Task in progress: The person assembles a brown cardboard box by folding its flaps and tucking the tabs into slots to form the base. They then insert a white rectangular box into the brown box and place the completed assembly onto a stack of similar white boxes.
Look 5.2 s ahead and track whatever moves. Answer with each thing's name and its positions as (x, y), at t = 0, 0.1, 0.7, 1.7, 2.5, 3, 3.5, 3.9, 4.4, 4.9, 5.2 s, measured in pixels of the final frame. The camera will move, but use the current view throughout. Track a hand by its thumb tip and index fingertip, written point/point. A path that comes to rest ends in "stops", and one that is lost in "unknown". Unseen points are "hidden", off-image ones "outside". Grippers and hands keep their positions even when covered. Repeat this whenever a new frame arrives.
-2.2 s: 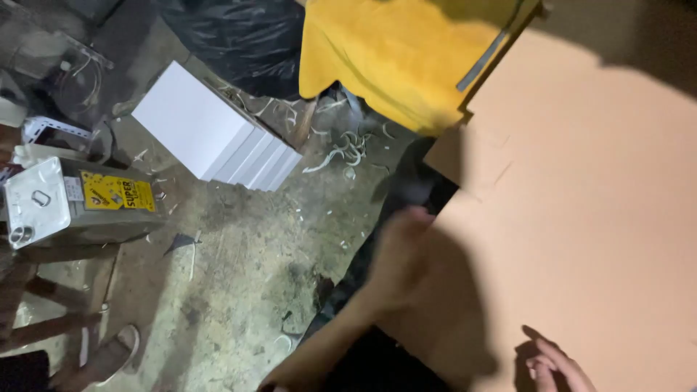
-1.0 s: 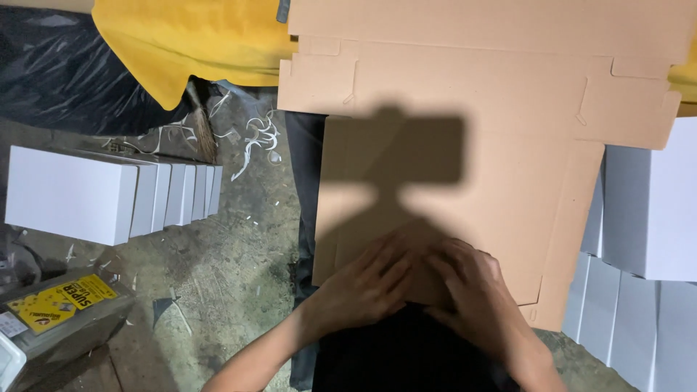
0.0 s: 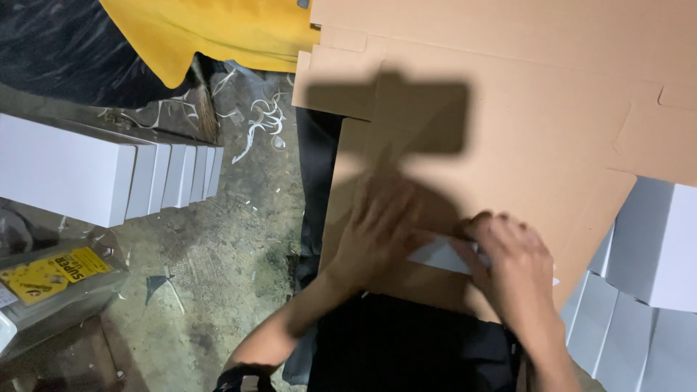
brown and white folding cardboard box: (495, 120) (492, 123) (495, 131) (504, 123) (507, 120) (496, 119) (476, 132) (483, 137) (477, 124) stops
left hand: (430, 239)/(422, 206) (425, 272)/(409, 269) (416, 279)/(401, 239) (369, 213)/(332, 170) (355, 227)/(350, 175) (334, 223)/(327, 189) (333, 284)/(322, 283) (340, 290)/(330, 285) (304, 289)/(313, 262) (306, 289)/(319, 267) (303, 292)/(313, 273)
right hand: (455, 240)/(467, 236) (448, 283)/(451, 271) (435, 284)/(459, 251) (566, 261)/(609, 239) (569, 259)/(634, 238) (609, 289)/(619, 269) (539, 335)/(537, 323) (565, 348)/(552, 344) (557, 353)/(554, 330) (552, 354)/(535, 324) (545, 353)/(535, 332)

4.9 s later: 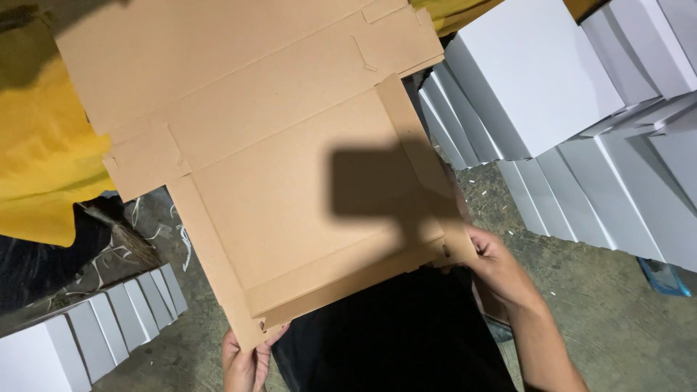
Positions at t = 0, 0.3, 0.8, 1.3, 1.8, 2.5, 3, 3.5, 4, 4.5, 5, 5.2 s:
brown and white folding cardboard box: (274, 114) (276, 114) (278, 115) (278, 117) (281, 116) (284, 111) (292, 106) stops
left hand: (251, 330)/(257, 305) (252, 335)/(255, 313) (257, 333)/(262, 309) (262, 325)/(265, 330) (214, 320)/(182, 300) (232, 291)/(229, 290) (273, 280)/(291, 267) (299, 279)/(296, 270) (283, 286)/(299, 267) (277, 273)/(288, 255) (282, 267)/(296, 251) (279, 266)/(296, 249)
right hand: (446, 246)/(429, 231) (450, 249)/(437, 238) (451, 244)/(436, 229) (470, 222)/(464, 217) (474, 221)/(455, 207) (430, 195)/(433, 187) (400, 206)/(392, 211) (415, 211)/(404, 218) (423, 212)/(409, 212) (404, 198)/(401, 199) (410, 199)/(395, 202) (394, 205)/(389, 197)

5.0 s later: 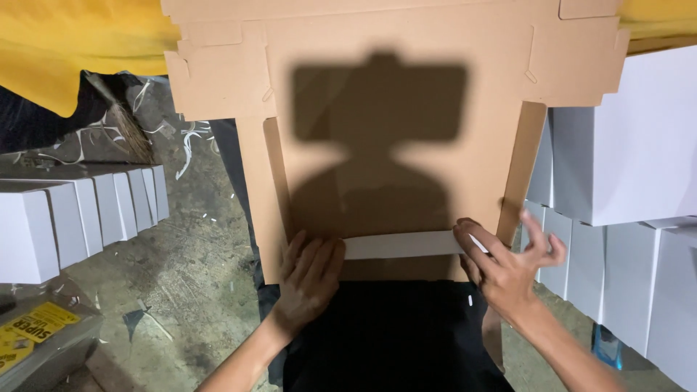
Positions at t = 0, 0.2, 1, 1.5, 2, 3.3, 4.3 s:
brown and white folding cardboard box: (401, 85) (397, 86) (399, 84) (397, 84) (409, 88) (417, 99) (395, 88)
left hand: (327, 263)/(342, 247) (320, 258)/(343, 245) (329, 249)/(343, 243) (312, 256)/(337, 243) (390, 269)/(406, 253) (204, 143)/(173, 124) outside
right hand: (479, 239)/(459, 234) (465, 242)/(460, 229) (451, 242)/(455, 233) (469, 241)/(449, 235) (479, 241)/(460, 221) (606, 108)/(605, 109) outside

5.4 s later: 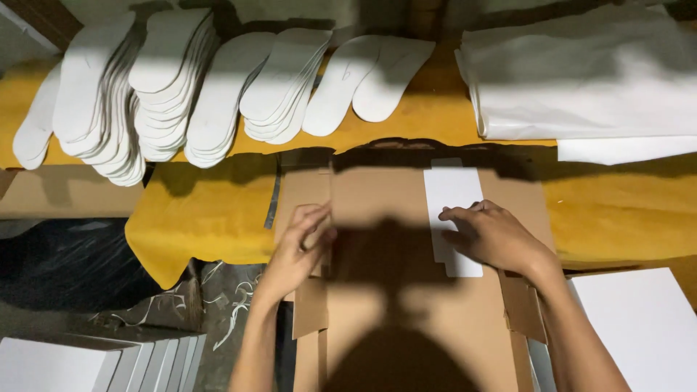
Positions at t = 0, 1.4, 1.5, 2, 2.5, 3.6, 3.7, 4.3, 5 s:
brown and white folding cardboard box: (414, 299) (407, 305) (410, 301) (399, 288) (424, 323) (435, 299) (439, 308) (448, 318) (441, 312)
left hand: (333, 236)/(333, 208) (388, 175)/(373, 182) (353, 161)/(347, 163) (235, 238)/(237, 226) (191, 372)/(211, 382) (297, 218)/(305, 206) (298, 232)/(305, 219) (299, 233)/(304, 227) (236, 355)/(241, 333)
right hand: (453, 244)/(444, 223) (387, 174)/(409, 168) (418, 162)/(427, 168) (564, 206)/(559, 187) (403, 223)/(398, 201) (431, 202)/(437, 185) (457, 197)/(479, 175) (512, 234)/(512, 220) unknown

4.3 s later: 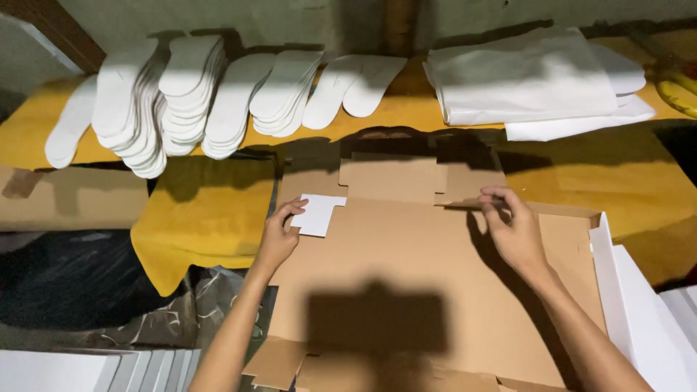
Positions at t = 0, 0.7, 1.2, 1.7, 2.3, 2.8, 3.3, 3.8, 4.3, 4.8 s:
brown and white folding cardboard box: (436, 285) (429, 283) (425, 281) (430, 286) (423, 274) (431, 275) (435, 282) (435, 269) (433, 264) (438, 257)
left hand: (299, 224)/(304, 216) (244, 334)/(249, 313) (283, 328)/(280, 319) (329, 353)/(324, 346) (378, 366)/(385, 377) (393, 363)/(388, 364) (375, 382)/(377, 367) outside/(334, 383) outside/(342, 355) (361, 356)/(330, 322)

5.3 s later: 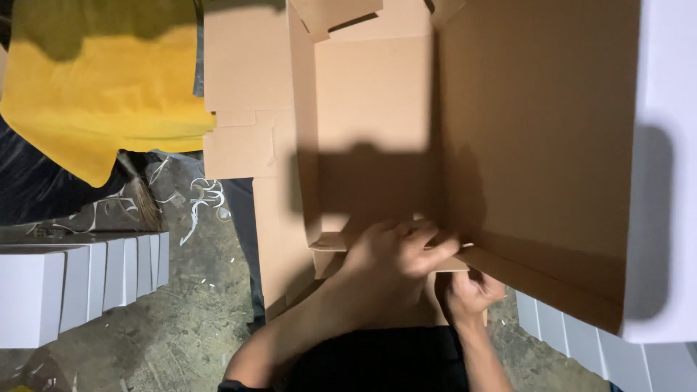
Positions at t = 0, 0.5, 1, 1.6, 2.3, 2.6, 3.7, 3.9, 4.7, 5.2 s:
brown and white folding cardboard box: (436, 147) (436, 146) (435, 141) (379, 130) (331, 116) (335, 116) (339, 117) (338, 114) (315, 95) (345, 99)
left hand: (423, 265)/(447, 245) (419, 258)/(459, 237) (423, 260)/(461, 236) (441, 228)/(443, 234) (424, 157)/(425, 157) (409, 145)/(409, 142) (392, 249)/(385, 260) (401, 254)/(395, 256) (375, 257)/(376, 248) (163, 219)/(188, 179)
right hand: (464, 254)/(461, 253) (454, 251)/(456, 253) (458, 244)/(462, 247) (459, 217)/(454, 210) (442, 188)/(438, 187) (439, 187)/(440, 176) (405, 275)/(407, 266) (400, 282)/(400, 266) (458, 186)/(457, 196) (362, 259)/(371, 229)

